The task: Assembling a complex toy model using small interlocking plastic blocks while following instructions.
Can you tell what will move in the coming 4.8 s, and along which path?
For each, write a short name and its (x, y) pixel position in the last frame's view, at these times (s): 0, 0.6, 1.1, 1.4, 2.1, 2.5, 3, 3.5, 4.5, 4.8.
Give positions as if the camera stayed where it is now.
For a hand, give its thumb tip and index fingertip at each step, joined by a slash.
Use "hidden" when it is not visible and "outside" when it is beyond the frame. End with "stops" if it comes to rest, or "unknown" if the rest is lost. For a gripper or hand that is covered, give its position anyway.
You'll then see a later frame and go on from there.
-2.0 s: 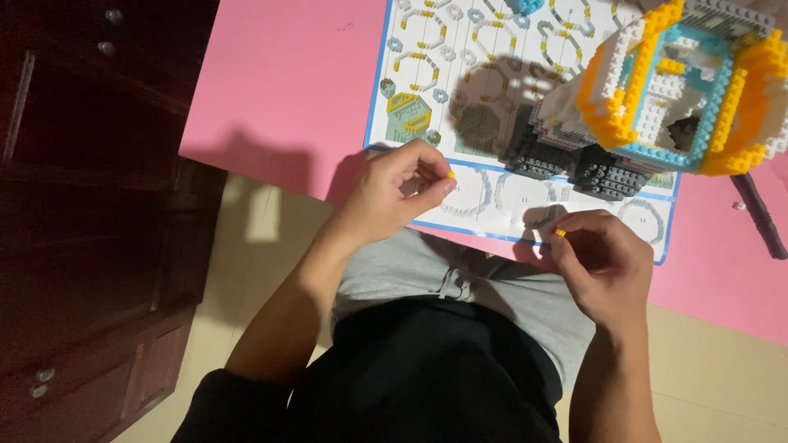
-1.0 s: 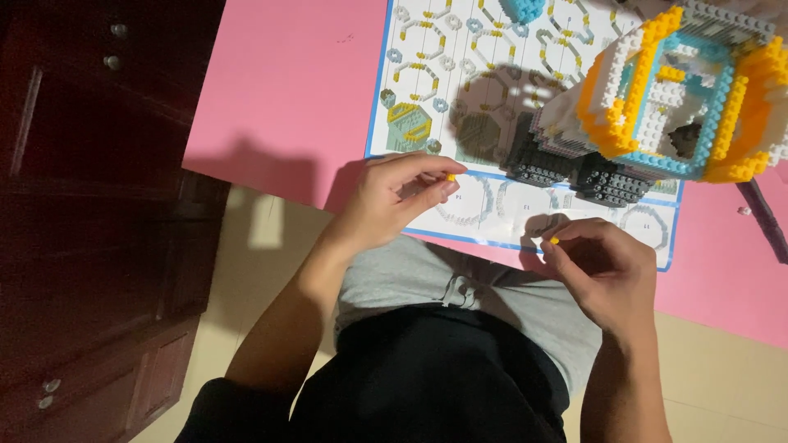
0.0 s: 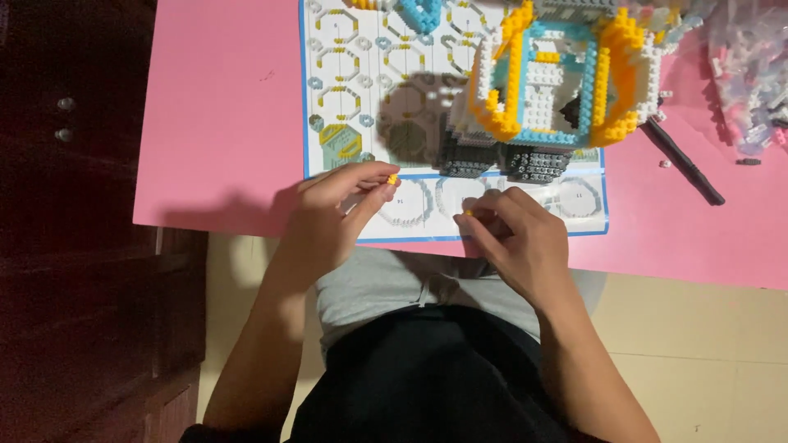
small yellow block: (393, 180) (518, 117) (552, 230) (574, 239) (565, 245) (545, 255) (549, 253) (568, 214) stops
left hand: (389, 189)/(396, 171) (515, 133)/(523, 105) (541, 239)/(546, 205) (526, 241)/(542, 211) (503, 221)/(493, 195) (507, 238)/(494, 216) (520, 250)/(521, 229) (440, 55)/(445, 58) (484, 45)/(506, 81) (470, 56)/(500, 80)
right hand: (463, 216)/(470, 212) (470, 222)/(481, 211) (561, 245)/(580, 220) (597, 266)/(608, 247) (587, 286)/(600, 275) (574, 298)/(565, 280) (563, 290)/(572, 264) (571, 225)/(580, 219) (577, 226)/(590, 224) (576, 223)/(584, 219)

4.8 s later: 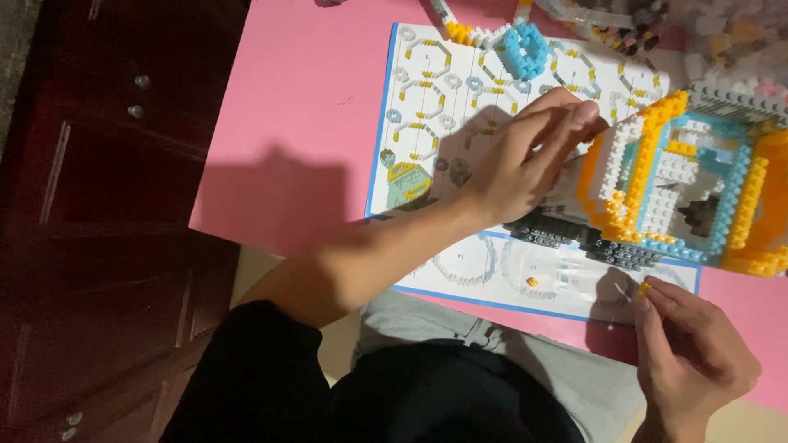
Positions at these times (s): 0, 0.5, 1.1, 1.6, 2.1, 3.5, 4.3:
small yellow block: (643, 288) (653, 286) (659, 289) (669, 294) (665, 293) (658, 288) (634, 284)
left hand: (578, 121)/(600, 142) (559, 179)/(586, 129) (569, 160)/(582, 103) (553, 157)/(576, 102) (566, 167)/(573, 131) (570, 134)/(564, 193) (585, 139)/(602, 180)
right hand: (645, 302)/(656, 301) (653, 299)/(669, 291) (658, 294)/(664, 294) (670, 300)/(672, 296) (667, 300)/(672, 296) (661, 296)/(663, 291) (632, 298)/(647, 288)

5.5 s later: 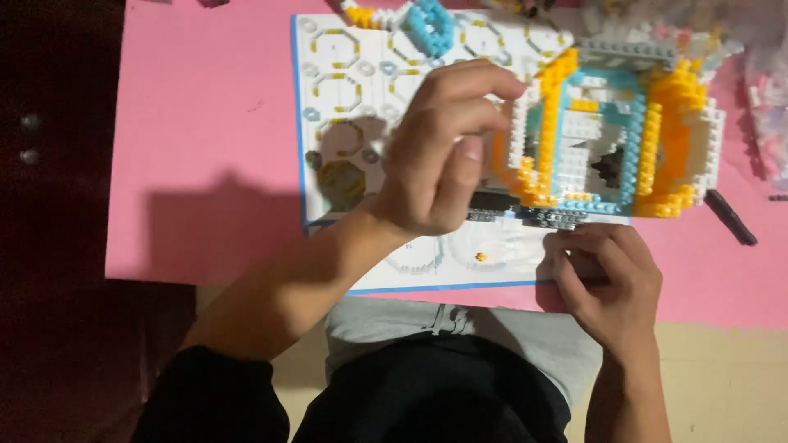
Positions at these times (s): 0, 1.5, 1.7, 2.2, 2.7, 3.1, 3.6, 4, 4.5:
left hand: (480, 139)/(504, 128) (510, 162)/(525, 161) (514, 167)/(530, 166) (542, 158)/(544, 163) (543, 188)/(553, 168) (521, 161)/(543, 157) (514, 169)/(525, 165) (520, 178)/(519, 164) (527, 174)/(512, 170)
right hand: (555, 259)/(561, 242) (566, 263)/(574, 246) (566, 262)/(574, 242) (567, 254)/(577, 241) (545, 265)/(541, 250) (592, 261)/(602, 261) (532, 186)/(596, 191) (544, 184)/(583, 168) (536, 179)/(629, 199)

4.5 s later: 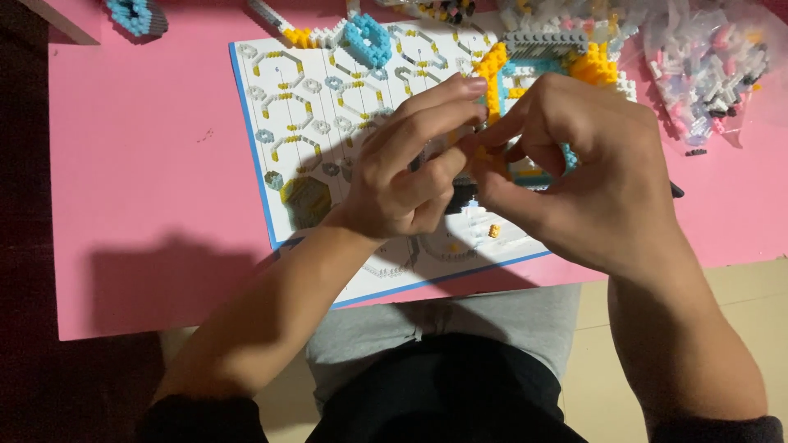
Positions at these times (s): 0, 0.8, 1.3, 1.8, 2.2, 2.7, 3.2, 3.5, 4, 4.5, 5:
small yellow block: hidden (524, 237) (510, 235) (509, 234) (512, 234) (512, 235) hidden hidden hidden (506, 231) (507, 236)
left hand: (468, 171)/(455, 171) (476, 158)/(484, 154) (477, 259)/(478, 249) (474, 225)/(489, 224) (472, 225)/(492, 221) (474, 227)/(490, 221) (488, 234)/(481, 230) (498, 238)/(484, 239) (520, 257)/(514, 261) (490, 373)/(500, 393) (331, 30)/(351, 74)
right hand: (477, 175)/(557, 178) (536, 260)/(530, 239) (519, 249)/(517, 238) (519, 230)/(512, 232) (522, 229)/(511, 235) (521, 229)/(510, 235) (514, 253)/(515, 237) (515, 255)/(517, 233) (513, 256)/(519, 237) (516, 256)/(518, 237) (509, 249)/(509, 234)

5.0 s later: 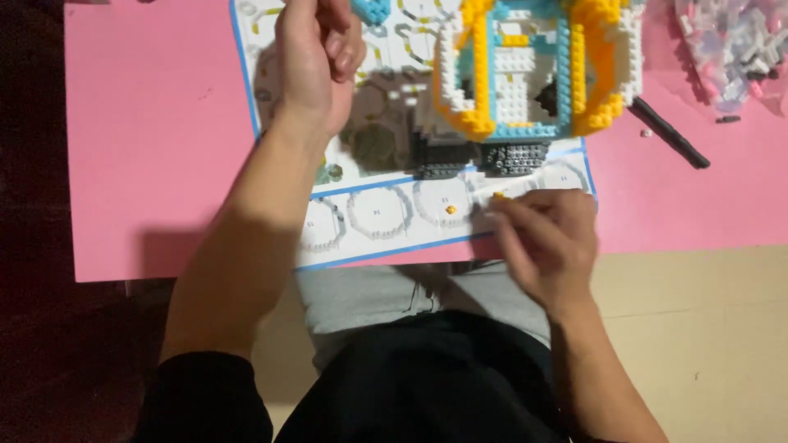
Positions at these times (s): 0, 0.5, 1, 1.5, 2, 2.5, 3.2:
small yellow block: (451, 210) (499, 205) (499, 221) stops
left hand: outside/(335, 33) outside/(239, 1) (87, 24)/(163, 28) (124, 19)/(191, 36) (141, 22)/(208, 36) (132, 16)/(173, 51) outside/(201, 8)
right hand: (499, 219)/(497, 202) (510, 223)/(510, 209) (580, 204)/(582, 197) (577, 219)/(582, 210) (581, 150)/(597, 129) (545, 178)/(548, 162) (580, 111)/(572, 77)

